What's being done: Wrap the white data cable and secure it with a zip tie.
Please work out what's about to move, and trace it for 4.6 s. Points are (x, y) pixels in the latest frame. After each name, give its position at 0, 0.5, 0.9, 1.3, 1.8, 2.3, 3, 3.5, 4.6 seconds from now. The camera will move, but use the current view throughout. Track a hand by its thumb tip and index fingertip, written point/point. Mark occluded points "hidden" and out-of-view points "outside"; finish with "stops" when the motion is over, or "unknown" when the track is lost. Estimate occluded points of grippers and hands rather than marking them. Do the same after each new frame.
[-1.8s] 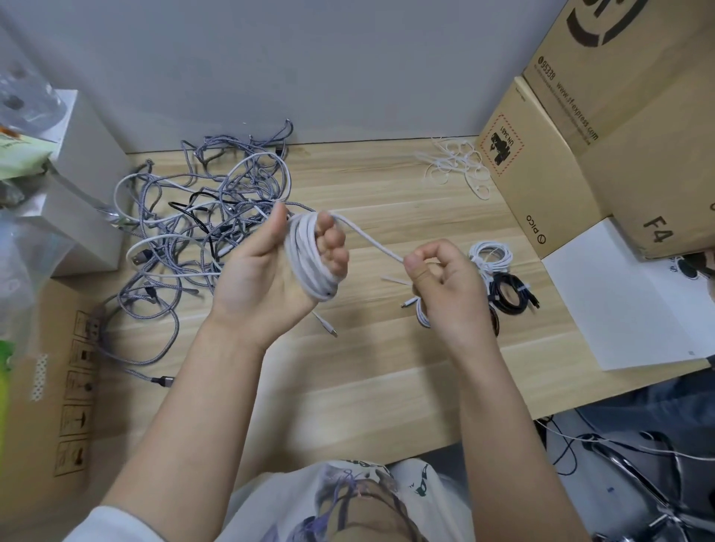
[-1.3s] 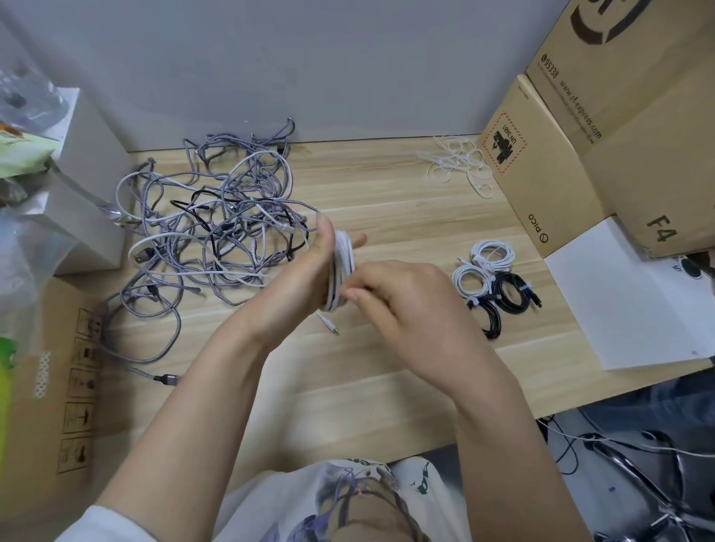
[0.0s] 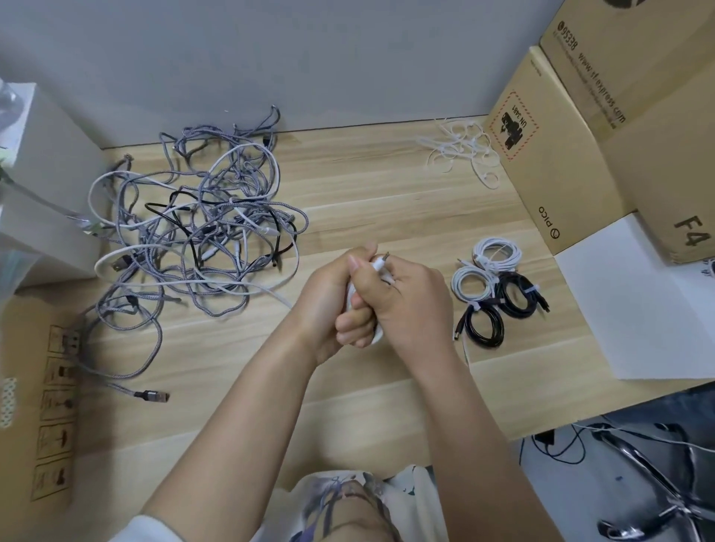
white data cable: (366, 297) (396, 219) (400, 170) (392, 175) (361, 219) (341, 257) (340, 269) (330, 269) (349, 281)
white zip tie: hidden hidden hidden (443, 158) (431, 165) (386, 257) (328, 249) (298, 268) (356, 279)
left hand: (374, 244)/(362, 300) (397, 180)/(414, 205) (407, 144)/(414, 162) (389, 159)/(396, 174) (362, 201)/(366, 216) (343, 259)/(351, 267) (347, 281)/(348, 280) (338, 275)/(344, 291) (355, 276)/(347, 301)
right hand: (355, 257)/(354, 282) (398, 164)/(407, 207) (405, 118)/(387, 149) (440, 175)/(439, 171) (428, 171)/(431, 178) (354, 271)/(357, 275) (345, 290)/(347, 295) (340, 285)/(330, 279) (373, 269)/(408, 332)

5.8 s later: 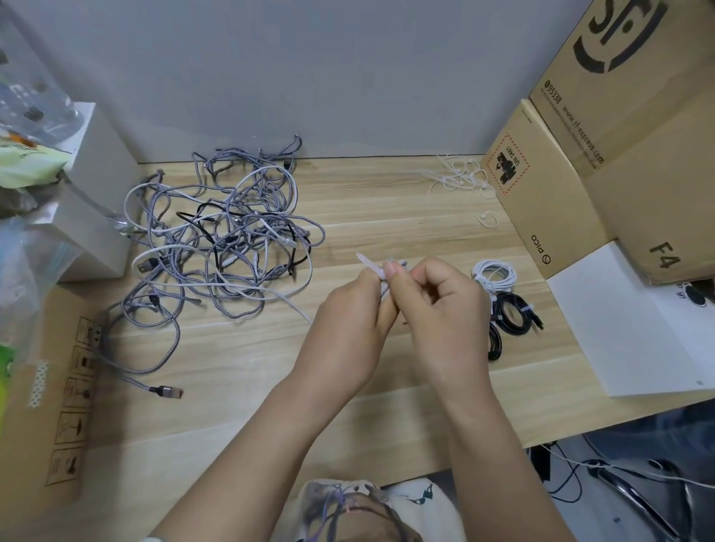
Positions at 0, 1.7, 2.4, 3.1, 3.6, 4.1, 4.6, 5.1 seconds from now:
white data cable: (384, 286) (398, 313) (421, 332) (421, 301) (396, 292) (411, 298) (417, 307) (414, 308)
white zip tie: (377, 269) (393, 239) (516, 244) (474, 274) (445, 295) (437, 299) (445, 317) (439, 317)
left hand: (406, 284)/(405, 302) (408, 321)/(393, 325) (434, 284)/(436, 330) (421, 259)/(432, 286) (399, 287)/(428, 286) (418, 315)/(424, 324) (427, 334)/(420, 336) (430, 342)/(430, 343)
right hand: (384, 262)/(410, 303) (373, 256)/(378, 274) (528, 214)/(501, 248) unknown

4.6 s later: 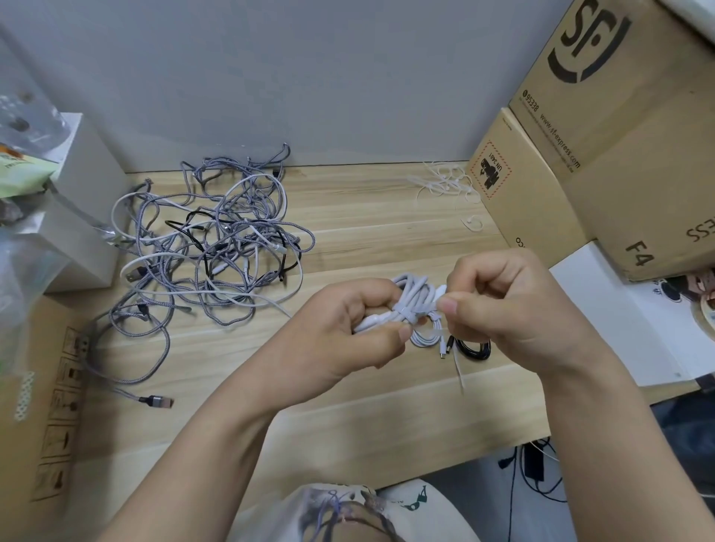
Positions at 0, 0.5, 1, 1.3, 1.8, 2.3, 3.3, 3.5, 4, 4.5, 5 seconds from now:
white data cable: (403, 305) (402, 307) (404, 299) (408, 298) (395, 300) (379, 277) (366, 318) (360, 323) (373, 346) (402, 372) (439, 332)
white zip tie: (430, 313) (425, 314) (426, 308) (430, 309) (407, 305) (399, 281) (371, 308) (367, 315) (348, 324) (403, 360) (439, 328)
left hand: (413, 330)/(408, 334) (417, 338)/(417, 340) (411, 335)/(421, 332) (407, 340)/(422, 333) (397, 337)/(403, 329) (399, 301)/(402, 297) (391, 353)/(377, 339) (387, 351)/(374, 344) (386, 367)/(376, 368) (396, 375)/(396, 365) (423, 334)/(407, 314)
right hand: (444, 307)/(470, 321) (429, 315)/(453, 327) (425, 312)/(456, 322) (442, 307)/(460, 317) (400, 304)/(427, 314) (407, 273)/(398, 290) (369, 303)/(365, 302) (371, 299)/(366, 310) (357, 316)/(352, 318) (403, 374)/(405, 364) (436, 333)/(441, 334)

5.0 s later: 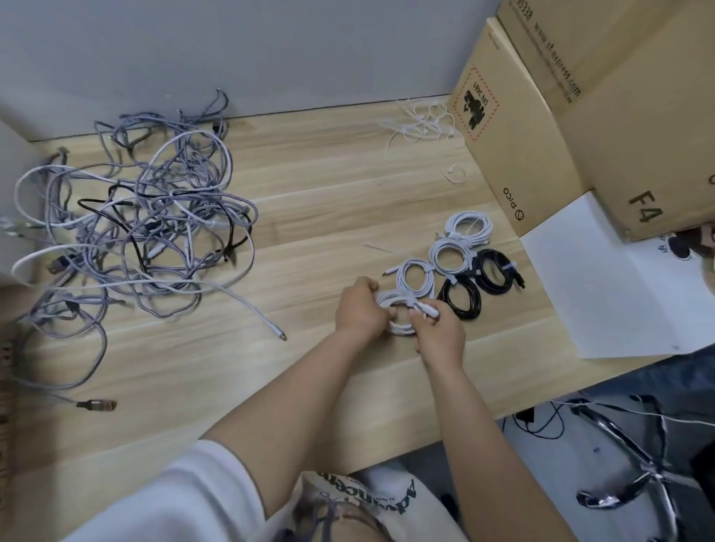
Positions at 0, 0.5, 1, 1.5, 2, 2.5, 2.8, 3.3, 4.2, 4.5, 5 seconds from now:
white zip tie: (409, 302) (429, 300) stops
white data cable: (123, 283) (123, 283) (137, 282) (136, 301) (224, 335) (271, 302) (287, 300) (302, 355) (308, 322) (313, 312) (310, 307)
left hand: (392, 309)/(375, 286) (357, 311)/(359, 295) (236, 349)/(232, 348) (266, 314)/(275, 317) (150, 289)/(142, 292) (284, 326)/(297, 312) (200, 234)/(237, 280) (263, 273)/(251, 286) (272, 316)/(292, 300) (251, 267)/(261, 261) (226, 237)/(217, 234)
right hand: (406, 307)/(411, 309) (421, 316)/(443, 294) (262, 331)/(281, 318) (265, 327)/(262, 327) (427, 239)/(398, 258) (253, 296)/(245, 289) (302, 242)/(272, 281) (282, 237)/(258, 289) (274, 275)/(279, 287) (280, 268)/(270, 290) (280, 264)/(273, 290)

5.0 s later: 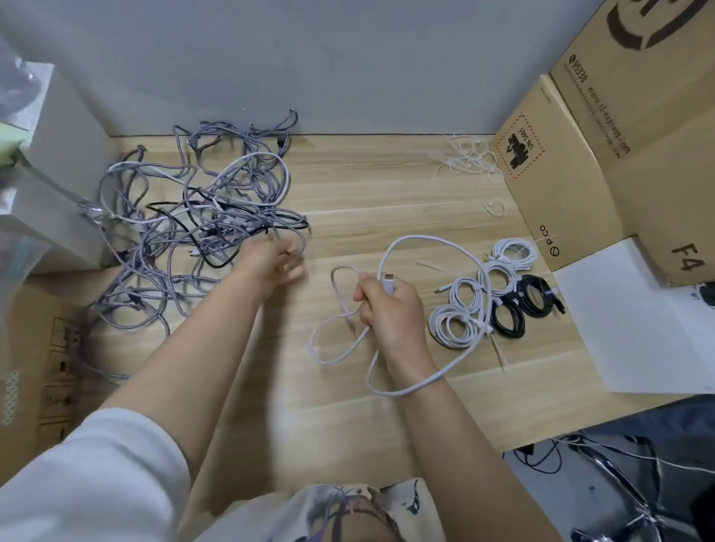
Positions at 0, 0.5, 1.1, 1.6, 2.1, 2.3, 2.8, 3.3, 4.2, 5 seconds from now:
white data cable: (391, 318) (353, 328) (364, 390) (421, 360) (383, 378) (363, 353) (384, 327) (402, 333) (368, 278) (430, 326)
left hand: (292, 245)/(288, 242) (293, 243)/(300, 237) (427, 313)/(432, 304) (396, 277)/(369, 339) (381, 242)/(430, 237) (350, 241)/(369, 218) (381, 288)/(401, 264) (415, 306)/(439, 347) (373, 249)/(376, 210) (444, 317)/(437, 370)
right hand: (360, 276)/(359, 299) (355, 331)/(351, 300) (394, 344)/(391, 366) (432, 285)/(457, 285) (370, 297)/(356, 319) (348, 327)/(355, 345) (373, 315)/(390, 308) (408, 283)/(427, 278) (359, 320)/(362, 342) (425, 288)/(437, 291)

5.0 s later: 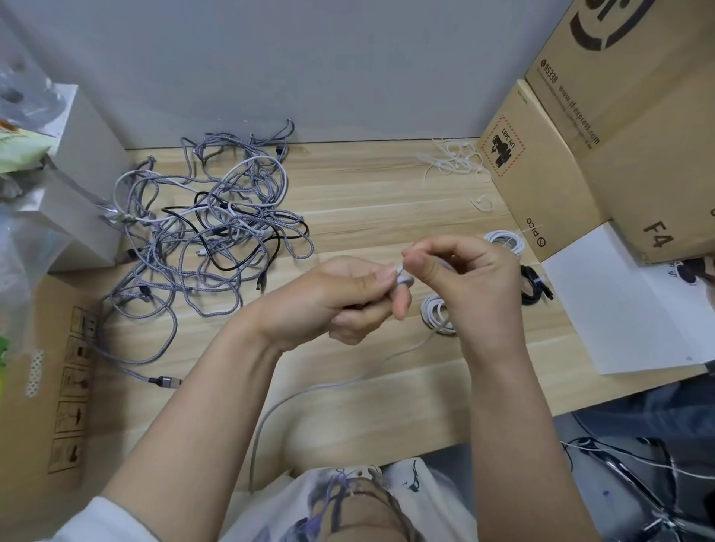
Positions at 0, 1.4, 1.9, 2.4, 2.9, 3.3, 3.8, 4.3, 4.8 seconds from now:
white data cable: (402, 279) (383, 291) (387, 226) (363, 226) (372, 281) (352, 206) (356, 241) (394, 294) (382, 278)
left hand: (412, 267)/(407, 313) (398, 248)/(388, 313) (365, 184)/(387, 198) (383, 217)/(388, 230) (387, 254)/(369, 301) (354, 183)/(382, 183) (375, 224)/(377, 206) (401, 244)/(381, 305) (409, 218)/(390, 301)
right hand: (399, 251)/(409, 251) (388, 270)/(391, 272) (401, 249)/(391, 268) (364, 284)/(369, 303) (404, 256)/(409, 263) (384, 265)/(378, 289) (361, 293)/(371, 316) (359, 295)/(378, 303) (388, 264)/(374, 302)

